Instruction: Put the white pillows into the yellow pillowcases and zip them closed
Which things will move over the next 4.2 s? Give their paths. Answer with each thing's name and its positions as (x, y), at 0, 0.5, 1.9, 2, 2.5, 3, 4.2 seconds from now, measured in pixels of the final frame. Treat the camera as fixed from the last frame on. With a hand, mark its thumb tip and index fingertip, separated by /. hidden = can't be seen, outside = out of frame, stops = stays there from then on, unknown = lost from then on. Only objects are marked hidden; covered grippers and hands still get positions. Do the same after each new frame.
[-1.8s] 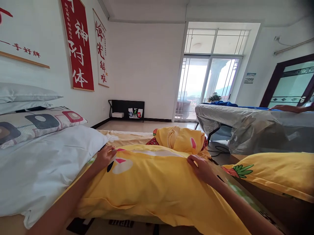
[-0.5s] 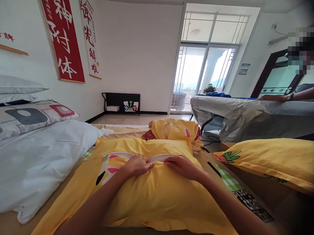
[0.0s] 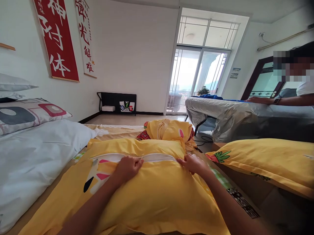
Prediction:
white pillow in yellow cartoon pillowcase: (143, 178) (141, 175) (132, 163) (131, 161) (125, 164) (124, 166) (128, 165)
left hand: (144, 160)/(139, 169) (141, 152)/(134, 164) (136, 144)/(131, 151) (144, 143)/(141, 146) (160, 154)/(160, 154) (160, 157)/(161, 155) (163, 156)/(164, 157)

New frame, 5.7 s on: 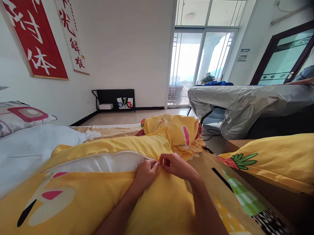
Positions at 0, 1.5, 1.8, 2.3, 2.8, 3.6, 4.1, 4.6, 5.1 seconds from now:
white pillow in yellow cartoon pillowcase: (110, 186) (116, 189) stops
left hand: (159, 163)/(163, 168) (160, 163)/(160, 165) (162, 166)/(159, 167) (162, 168)/(161, 167) (160, 164)/(161, 166) (159, 161)/(159, 164) (152, 159)/(151, 162) (153, 161)/(154, 163) (152, 160)/(154, 161)
right hand: (167, 167)/(163, 167) (163, 169)/(162, 165) (166, 170)/(164, 168) (167, 175)/(165, 173) (165, 170)/(165, 170) (164, 167)/(165, 165) (161, 165)/(157, 162) (157, 171)/(151, 177) (158, 175)/(156, 178)

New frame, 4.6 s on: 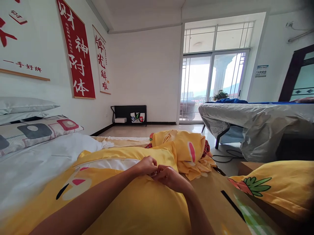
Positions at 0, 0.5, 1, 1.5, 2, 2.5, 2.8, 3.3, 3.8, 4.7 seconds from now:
left hand: (155, 170)/(156, 172) (154, 169)/(157, 171) (156, 172)/(156, 174) (157, 168)/(156, 171) (152, 167)/(152, 170) (147, 165)/(146, 169) (141, 165)/(139, 171) (142, 165)/(140, 170) (128, 174)/(132, 175) (135, 176)/(140, 170)
right hand: (157, 179)/(152, 183) (158, 182)/(156, 185) (159, 179)/(160, 182) (159, 173)/(158, 174) (158, 172)/(160, 173) (163, 175)/(164, 174) (162, 176)/(162, 175) (145, 174)/(140, 173) (146, 176)/(141, 179) (145, 172)/(144, 173)

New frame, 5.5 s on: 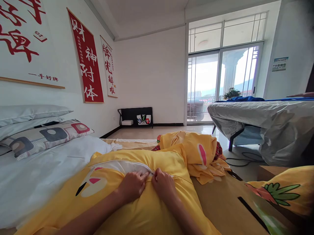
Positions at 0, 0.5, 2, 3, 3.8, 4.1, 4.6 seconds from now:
white pillow in yellow cartoon pillowcase: (136, 187) (136, 187) (136, 187) (136, 187) (138, 187) (135, 191) (133, 193)
left hand: (145, 182)/(150, 173) (144, 183)/(150, 175) (152, 172)/(153, 174) (152, 166)/(151, 172) (133, 166)/(131, 173) (121, 182)/(121, 189) (111, 203)/(115, 207)
right hand: (157, 175)/(155, 177) (156, 176)/(154, 178) (156, 172)/(154, 175) (158, 172)/(157, 176) (164, 173)/(163, 178) (165, 183)/(166, 190) (166, 199)/(171, 211)

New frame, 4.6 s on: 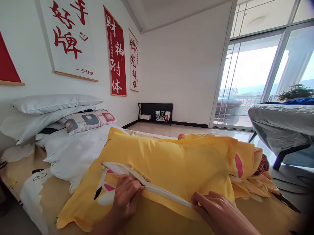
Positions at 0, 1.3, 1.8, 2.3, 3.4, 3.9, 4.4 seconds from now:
white pillow in yellow cartoon pillowcase: (159, 184) (162, 186) (163, 190) stops
left hand: (139, 186)/(143, 191) (141, 222)/(145, 230) outside (128, 228)/(133, 224) (137, 226)/(144, 220) (136, 224)/(143, 221) (141, 210)/(142, 217)
right hand: (195, 200)/(200, 214) (153, 211)/(152, 216) (145, 226)/(145, 233) (146, 223)/(145, 233) (156, 230)/outside stops

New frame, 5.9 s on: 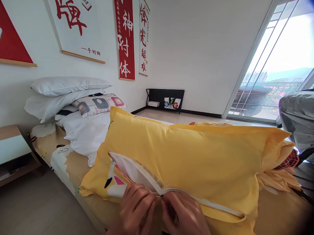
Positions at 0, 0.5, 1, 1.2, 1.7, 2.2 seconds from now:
left hand: (148, 201)/(158, 201) (155, 197)/(160, 198) (160, 189)/(159, 202) (158, 186)/(159, 186) (157, 188)/(162, 190) (153, 186)/(159, 195)
right hand: (168, 197)/(167, 209) (168, 195)/(167, 207) (168, 193)/(164, 202) (167, 195)/(162, 200) (166, 197)/(159, 194) (168, 190)/(161, 181)

